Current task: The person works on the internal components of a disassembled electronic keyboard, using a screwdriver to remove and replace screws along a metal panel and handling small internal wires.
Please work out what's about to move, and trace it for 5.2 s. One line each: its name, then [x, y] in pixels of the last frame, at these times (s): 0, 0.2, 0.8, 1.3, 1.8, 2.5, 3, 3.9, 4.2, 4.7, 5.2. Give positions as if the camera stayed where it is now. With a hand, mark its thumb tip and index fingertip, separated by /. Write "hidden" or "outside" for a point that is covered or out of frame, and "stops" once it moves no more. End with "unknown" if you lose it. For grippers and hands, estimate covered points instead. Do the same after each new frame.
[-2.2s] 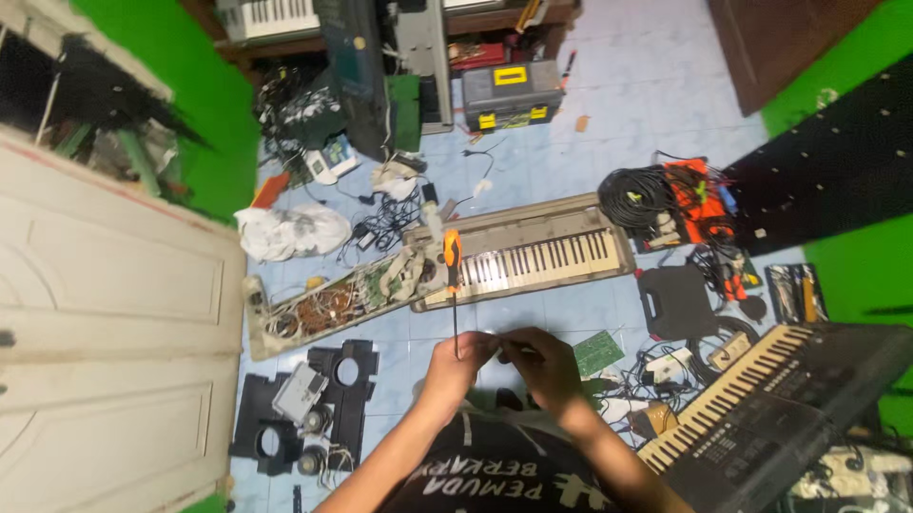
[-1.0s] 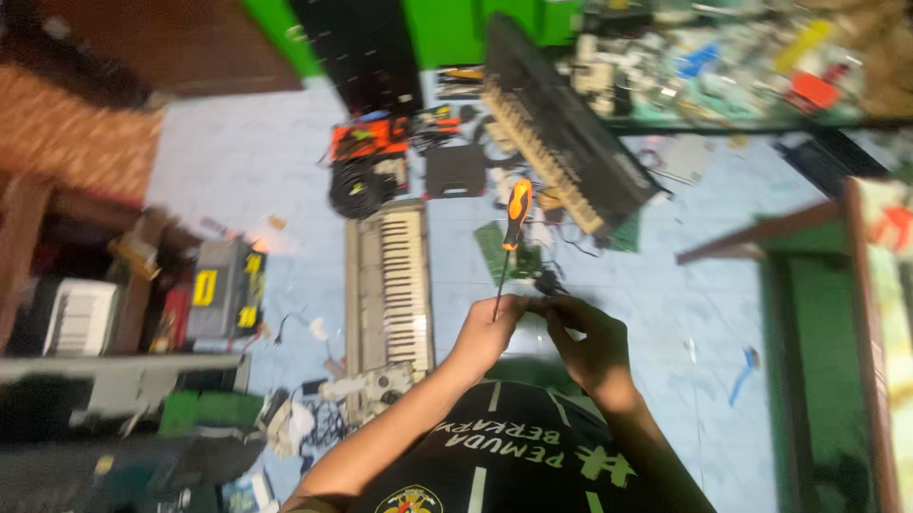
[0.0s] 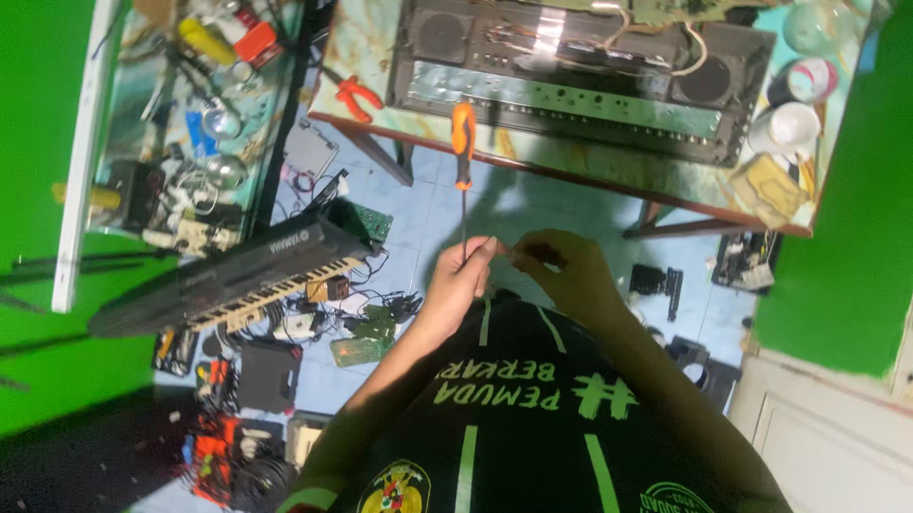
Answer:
orange and black screwdriver: [464, 182] [501, 147] [558, 110] [606, 61] [596, 61] [598, 74] [602, 66] [597, 70] [598, 70] [635, 66] [699, 97]
left hand: [492, 246]/[506, 256] [506, 213]/[519, 224] [542, 175]/[541, 190] [582, 125]/[585, 126] [576, 112]/[575, 118] [578, 114]/[577, 115] [582, 113]/[579, 115] [575, 115]/[571, 120] [576, 114]/[574, 112] [585, 89]/[584, 95] [593, 92]/[601, 83]
right hand: [520, 262]/[523, 246] [529, 220]/[528, 210] [556, 184]/[557, 174] [613, 130]/[615, 122] [596, 117]/[598, 114] [593, 119]/[597, 112] [595, 122]/[594, 115] [597, 139]/[601, 115] [595, 137]/[603, 110] [621, 111]/[626, 92] [624, 99]/[629, 96]

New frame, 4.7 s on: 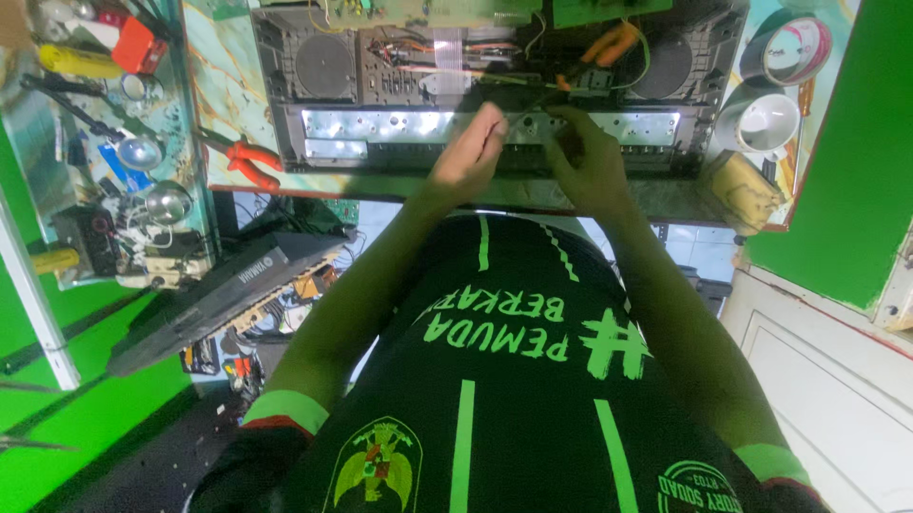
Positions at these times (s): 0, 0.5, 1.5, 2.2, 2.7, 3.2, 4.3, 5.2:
orange and black screwdriver: [561, 83] [632, 152] [342, 165] [306, 156] [319, 158] [385, 175] [766, 286] [796, 192]
left hand: [502, 125]/[503, 130] [502, 165]/[510, 150] [232, 129]/[229, 116] [253, 111]/[259, 98] [262, 124]/[247, 90] [259, 101]/[257, 88] [561, 151]/[576, 131] [547, 184]/[555, 169]
right hand: [551, 141]/[555, 112] [543, 157]/[550, 150] [244, 126]/[234, 113] [223, 112]/[224, 100] [234, 116]/[234, 99] [281, 119]/[286, 112] [609, 179]/[614, 162] [594, 185]/[588, 183]

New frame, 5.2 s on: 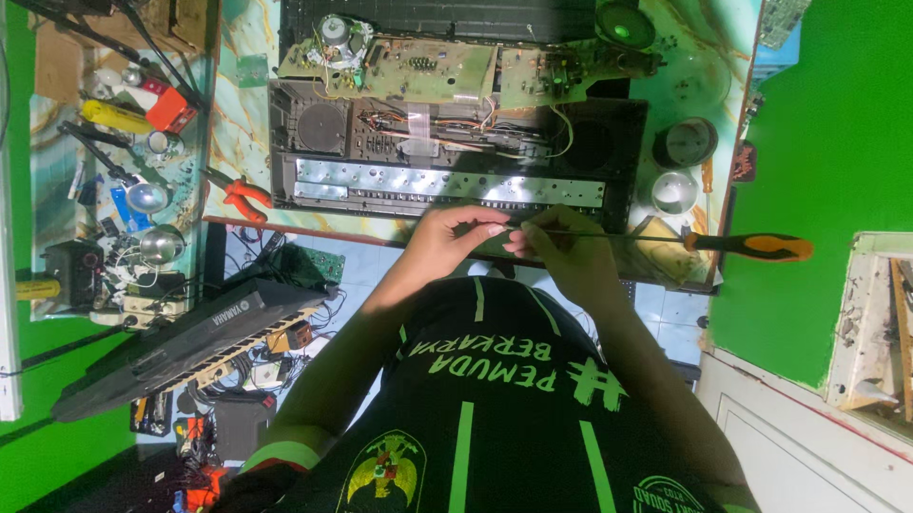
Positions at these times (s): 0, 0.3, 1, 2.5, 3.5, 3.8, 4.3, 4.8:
orange and black screwdriver: [682, 239] [668, 260] [668, 237] [652, 266] [669, 256] [662, 254] [608, 250] [572, 254]
left hand: [495, 230]/[502, 220] [490, 233]/[497, 225] [496, 249]/[502, 236] [500, 248]/[506, 226] [515, 234]/[523, 207] [508, 232]/[496, 172] [458, 221]/[461, 195] [474, 228]/[476, 196]
right hand: [531, 230]/[526, 229] [524, 234]/[518, 235] [524, 238]/[523, 235] [523, 249]/[523, 243] [539, 235]/[536, 228] [533, 227]/[533, 223] [513, 209]/[516, 204] [502, 208]/[507, 205]

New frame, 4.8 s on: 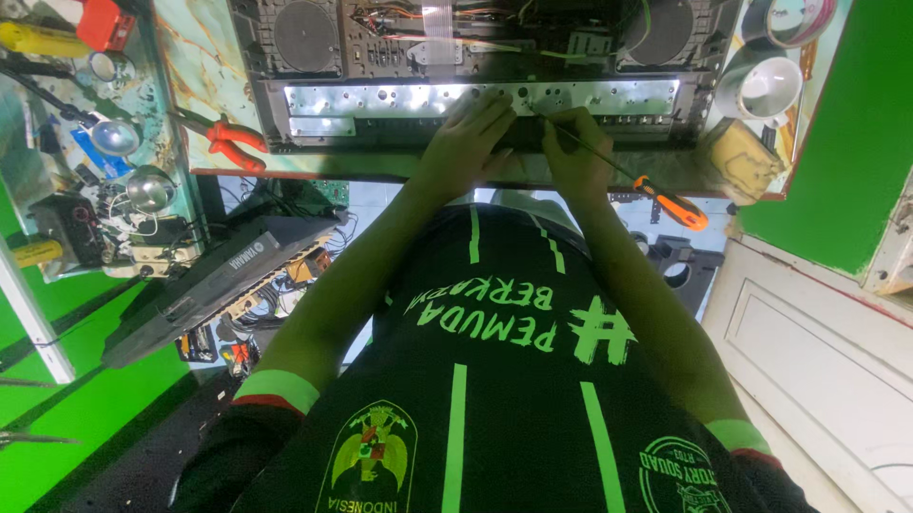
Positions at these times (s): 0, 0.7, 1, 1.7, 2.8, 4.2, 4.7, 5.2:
orange and black screwdriver: [635, 180] [635, 170] [633, 168] [631, 167] [631, 162] [629, 164] [622, 166] [604, 177]
left hand: [511, 154]/[511, 112] [513, 156]/[514, 112] [515, 156]/[513, 110] [516, 160]/[518, 111] [513, 146]/[520, 108] [506, 144]/[522, 107] [500, 135]/[521, 102] [500, 131]/[523, 98]

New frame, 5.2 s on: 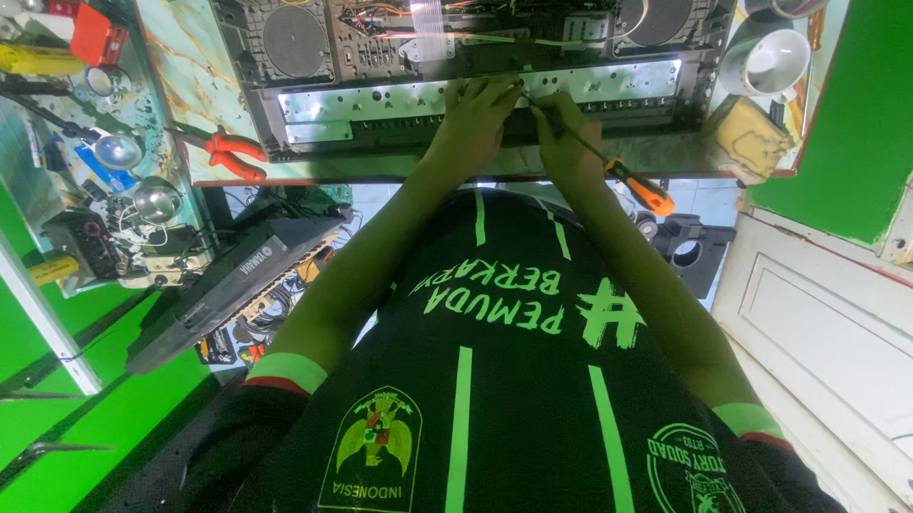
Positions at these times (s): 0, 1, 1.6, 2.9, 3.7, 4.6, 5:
orange and black screwdriver: [606, 162] [613, 120] [545, 161] [526, 137] [541, 132] [550, 137] [542, 127]
left hand: [497, 120]/[518, 85] [491, 117]/[515, 85] [523, 158]/[534, 97] [524, 147]/[529, 135] [539, 137]/[542, 118] [542, 142]/[551, 125] [533, 139]/[543, 96]
right hand: [534, 109]/[539, 104] [538, 100]/[541, 95] [533, 123]/[533, 122] [539, 153]/[518, 115] [541, 148]/[545, 125] [537, 149]/[536, 119] [536, 146]/[546, 113]

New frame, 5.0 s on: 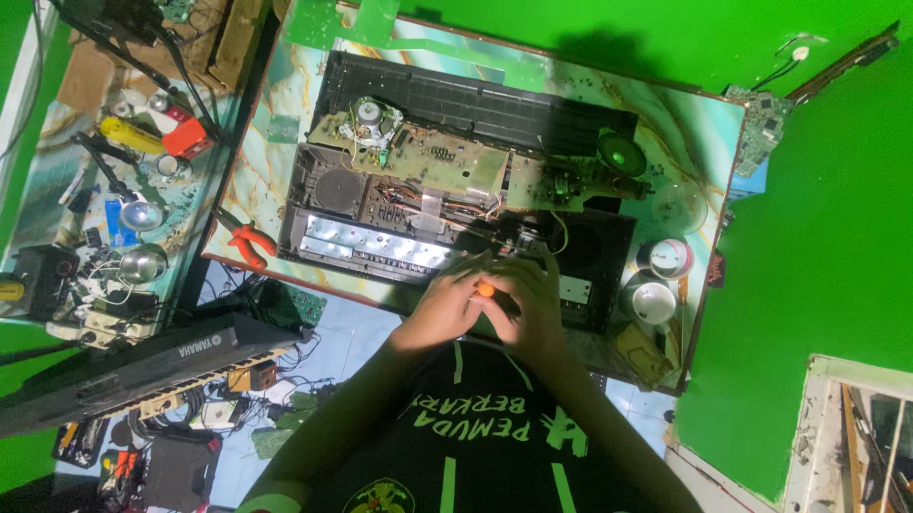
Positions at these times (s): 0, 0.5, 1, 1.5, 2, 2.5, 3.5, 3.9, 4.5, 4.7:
orange and black screwdriver: [485, 288] [493, 282] [495, 286] [494, 279] [490, 282] [487, 277] [493, 274] [498, 274] stops
left hand: [479, 298]/[492, 272] [491, 291]/[497, 272] [491, 294]/[502, 276] [491, 287]/[494, 267] stops
right hand: [476, 294]/[486, 274] [490, 287]/[495, 272] [486, 290]/[494, 271] [489, 283]/[489, 266] [483, 287]/[489, 269] [486, 285]/[487, 267] [491, 283]/[488, 261] [497, 294]/[492, 255] [502, 297]/[494, 266] [498, 281]/[498, 268]

